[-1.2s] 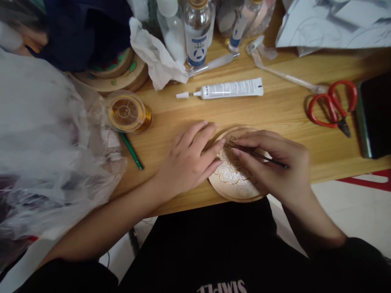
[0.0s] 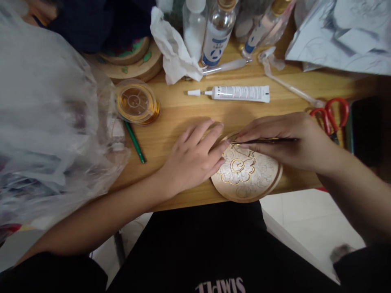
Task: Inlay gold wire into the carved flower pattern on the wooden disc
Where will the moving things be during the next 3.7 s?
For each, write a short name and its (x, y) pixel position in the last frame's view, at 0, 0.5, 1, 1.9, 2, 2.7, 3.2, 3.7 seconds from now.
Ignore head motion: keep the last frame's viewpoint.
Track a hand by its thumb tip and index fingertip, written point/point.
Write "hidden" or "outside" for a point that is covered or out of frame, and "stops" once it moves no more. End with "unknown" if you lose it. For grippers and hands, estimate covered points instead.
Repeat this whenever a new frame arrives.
black tweezers: (266, 142) (262, 136) (268, 131) (303, 166) (300, 166) (296, 185) (256, 172) (261, 170)
wooden disc with flower pattern: (246, 165) (246, 164) (246, 160) (252, 169) (252, 169) (258, 162) (251, 158) (251, 157)
left hand: (221, 157)/(226, 143) (221, 156)/(226, 142) (222, 155)/(227, 141) (223, 157)/(236, 138) (224, 157)/(237, 134) (224, 178)/(222, 156) (224, 179)/(222, 156) (222, 177)/(223, 153)
right hand: (243, 150)/(234, 147) (245, 146)/(233, 151) (256, 141)/(242, 145) (281, 153)/(288, 148) (278, 154)/(287, 148) (266, 171)/(276, 164) (236, 163)/(236, 157) (239, 161)/(239, 155)

